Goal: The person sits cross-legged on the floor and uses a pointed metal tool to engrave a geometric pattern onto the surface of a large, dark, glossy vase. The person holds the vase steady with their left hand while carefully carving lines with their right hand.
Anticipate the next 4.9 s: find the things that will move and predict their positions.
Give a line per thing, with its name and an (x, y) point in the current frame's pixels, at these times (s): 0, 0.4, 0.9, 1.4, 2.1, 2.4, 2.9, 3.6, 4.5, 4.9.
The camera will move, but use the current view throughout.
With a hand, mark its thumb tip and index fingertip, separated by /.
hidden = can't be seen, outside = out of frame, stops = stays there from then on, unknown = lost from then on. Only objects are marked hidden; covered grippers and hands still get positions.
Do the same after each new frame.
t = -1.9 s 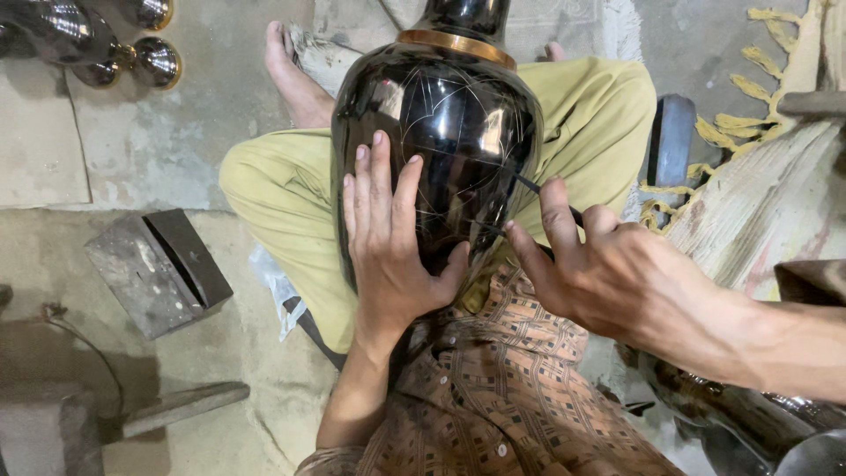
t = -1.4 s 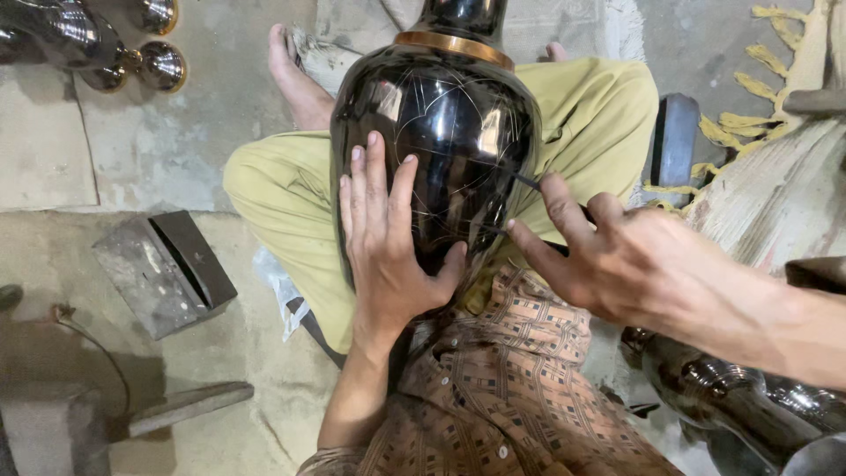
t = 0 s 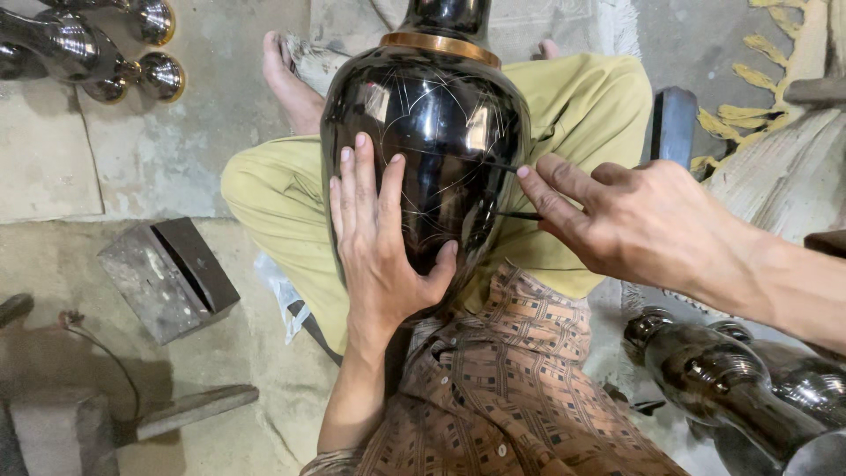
large glossy black vase with copper band: (427, 159) (427, 160) (426, 162) (429, 164) (438, 174) (433, 174) (431, 174) (436, 184) (436, 175) (435, 176)
black pointed metal divider compass: (531, 194) (531, 196) (532, 196) (535, 196) (554, 125) (580, 121) (585, 138) (577, 161) (561, 202) (558, 202)
left hand: (448, 240)/(390, 152) (448, 242)/(389, 154) (448, 242)/(390, 154) (450, 243)/(393, 155) (365, 205)/(328, 130) (314, 172)/(354, 145) (318, 184)/(314, 146) (363, 204)/(338, 138) (492, 242)/(503, 193) (493, 242)/(502, 195)
right hand: (586, 213)/(522, 172) (569, 228)/(526, 170) (565, 228)/(521, 171) (565, 231)/(522, 169) (550, 124)/(535, 122) (566, 134)/(560, 128) (572, 146)/(557, 125) (562, 178)/(554, 145) (554, 235)/(563, 176) (556, 237)/(560, 177)

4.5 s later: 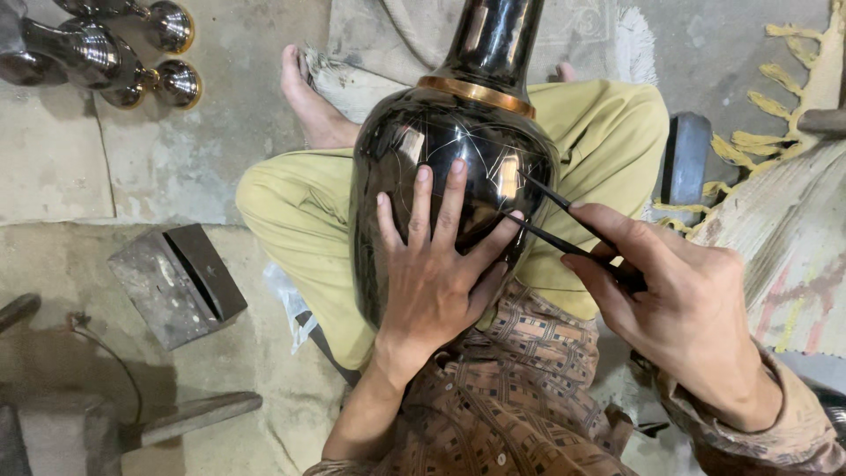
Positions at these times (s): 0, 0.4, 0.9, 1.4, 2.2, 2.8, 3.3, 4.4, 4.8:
large glossy black vase with copper band: (453, 196) (452, 196) (451, 196) (449, 195) (439, 193) stops
black pointed metal divider compass: (579, 231) (576, 231) (572, 232) (563, 231) (520, 248) (508, 248) (525, 250) (521, 250) (530, 251)
left hand: (506, 264)/(519, 217) (507, 264)/(518, 219) (505, 262)/(517, 216) (504, 263)/(515, 214) (396, 256)/(406, 231) (395, 253)/(405, 223) (397, 256)/(409, 220) (403, 249)/(417, 202) (404, 236)/(412, 193)
right hand: (570, 263)/(583, 207) (573, 265)/(580, 208) (567, 264)/(573, 212) (564, 267)/(562, 209) (542, 298)/(491, 246) (525, 290)/(477, 243) (554, 290)/(497, 258) (540, 289)/(492, 253) (560, 279)/(497, 259)

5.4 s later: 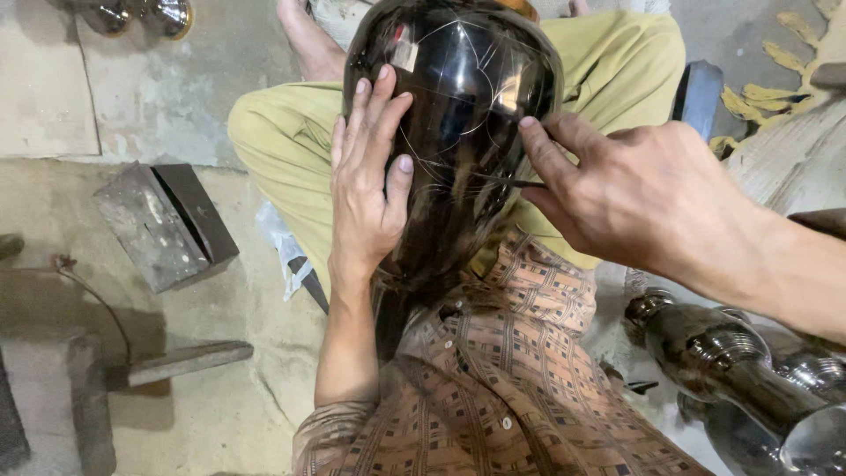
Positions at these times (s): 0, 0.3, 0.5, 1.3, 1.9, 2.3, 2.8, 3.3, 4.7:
large glossy black vase with copper band: (449, 116) (450, 118) (450, 118) (447, 115) (451, 119) (463, 126) (459, 132) (461, 115) (460, 113)
black pointed metal divider compass: (529, 161) (526, 159) (523, 160) (535, 150) (575, 158) (606, 90) (621, 102) (606, 146) (597, 142)
left hand: (406, 151)/(404, 95) (405, 148)/(402, 92) (406, 147)/(401, 92) (406, 151)/(403, 96) (408, 160)/(394, 99) (372, 140)/(347, 75) (341, 120)/(356, 102) (470, 174)/(445, 140) (515, 194)/(534, 131)
right hand: (532, 200)/(521, 119) (524, 198)/(521, 115) (533, 195)/(515, 114) (579, 148)/(524, 110) (566, 216)/(555, 99) (593, 103)/(574, 109) (598, 114)/(588, 97) (580, 168)/(584, 125) (588, 179)/(600, 113)

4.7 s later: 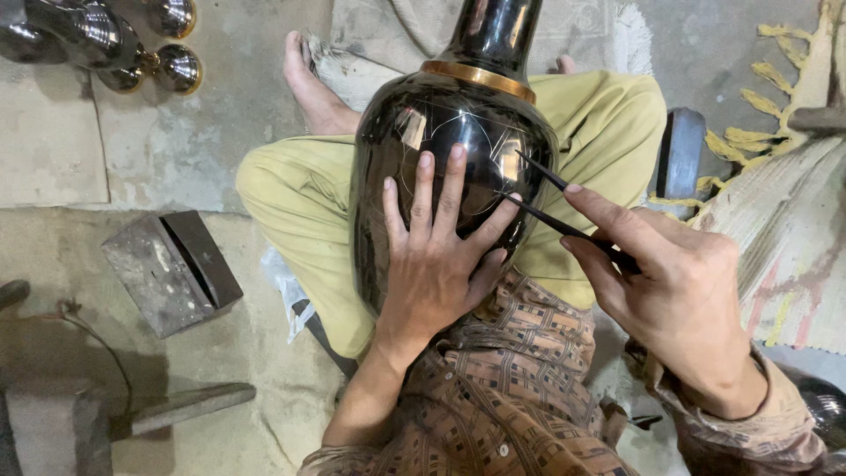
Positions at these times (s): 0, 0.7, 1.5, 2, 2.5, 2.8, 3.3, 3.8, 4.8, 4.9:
large glossy black vase with copper band: (452, 180) (447, 181) (432, 184) (439, 182) (443, 180) stops
black pointed metal divider compass: (575, 214) (533, 217) (512, 235) (532, 240) (534, 233) (533, 237) (529, 233) (533, 228) (547, 230) (560, 229)
left hand: (505, 251)/(520, 197) (403, 234)/(403, 205) (407, 236)/(408, 186) (413, 232)/(425, 180) (415, 233)/(432, 175) (442, 233)/(478, 184) (457, 229)/(495, 185) (460, 228)/(501, 184) (455, 238)/(485, 181) (439, 243)/(455, 179)
right hand: (569, 245)/(576, 191) (577, 239)/(502, 207) (524, 287)/(485, 227) (572, 270)/(505, 244) (551, 299)/(513, 238) (557, 273)/(532, 204) (564, 254)/(527, 199) (558, 251)/(526, 198) (554, 267)/(543, 197) (568, 267)/(548, 194)

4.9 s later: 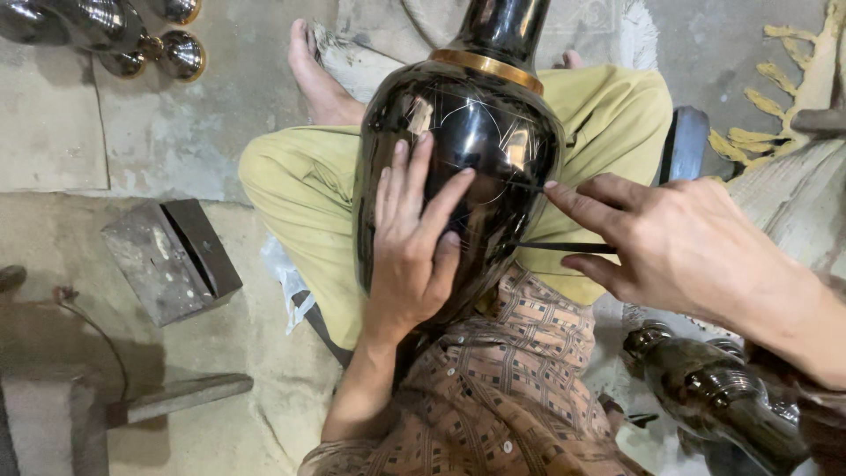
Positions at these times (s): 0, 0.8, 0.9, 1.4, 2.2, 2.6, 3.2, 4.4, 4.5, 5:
black pointed metal divider compass: (568, 222) (595, 137) (614, 140) (605, 154) (606, 213) (601, 211) (598, 211) (538, 229) stops
left hand: (448, 234)/(466, 168) (350, 195)/(360, 146) (343, 174)/(371, 151) (355, 194)/(336, 153) (513, 234)/(528, 203) (511, 240)/(532, 198) (511, 236)/(532, 199) (421, 211)/(416, 175) (422, 210)/(419, 176) (423, 211)/(427, 171)
right hand: (576, 260)/(557, 187) (584, 142)/(572, 145) (597, 151)/(590, 150) (587, 165)/(581, 154) (586, 240)/(609, 180) (587, 240)/(603, 182) (584, 240)/(602, 183) (547, 281)/(495, 226) (546, 279)/(495, 224) (554, 271)/(499, 224)

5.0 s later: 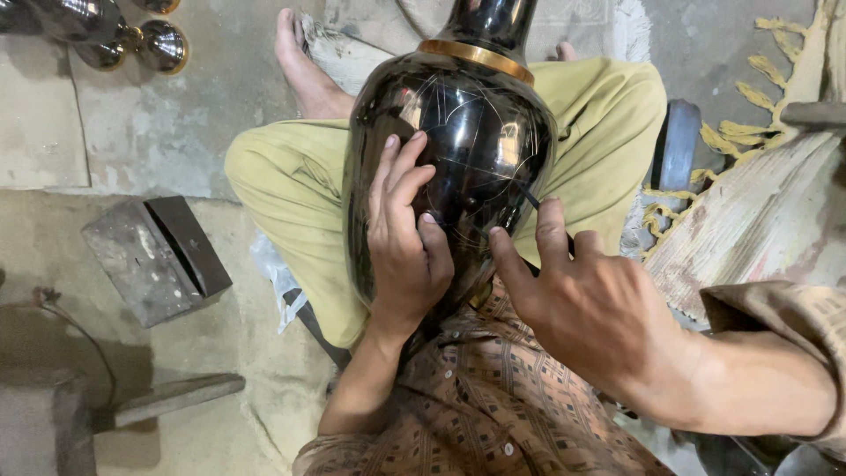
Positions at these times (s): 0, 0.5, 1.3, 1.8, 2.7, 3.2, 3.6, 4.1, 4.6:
large glossy black vase with copper band: (451, 161) (456, 165) (454, 166) (453, 165) (454, 165) (452, 166) (461, 171) (443, 183) (449, 177)
black pointed metal divider compass: (537, 225) (550, 232) (546, 231) (541, 229) (542, 219) (545, 218) (609, 179) (588, 144) (598, 168)
left hand: (421, 209)/(426, 167) (425, 214)/(437, 159) (436, 219)/(469, 161) (473, 226)/(520, 173) (472, 228)/(521, 176) (469, 231)/(520, 176) (391, 205)/(372, 136) (325, 178)/(352, 164) (326, 173)/(332, 152)
right hand: (555, 270)/(499, 222) (584, 266)/(513, 238) (572, 261)/(538, 198) (576, 266)/(538, 198) (609, 238)/(541, 199) (599, 227)/(532, 194) (595, 203)/(582, 142) (579, 156)/(564, 156) (586, 177)/(571, 159)

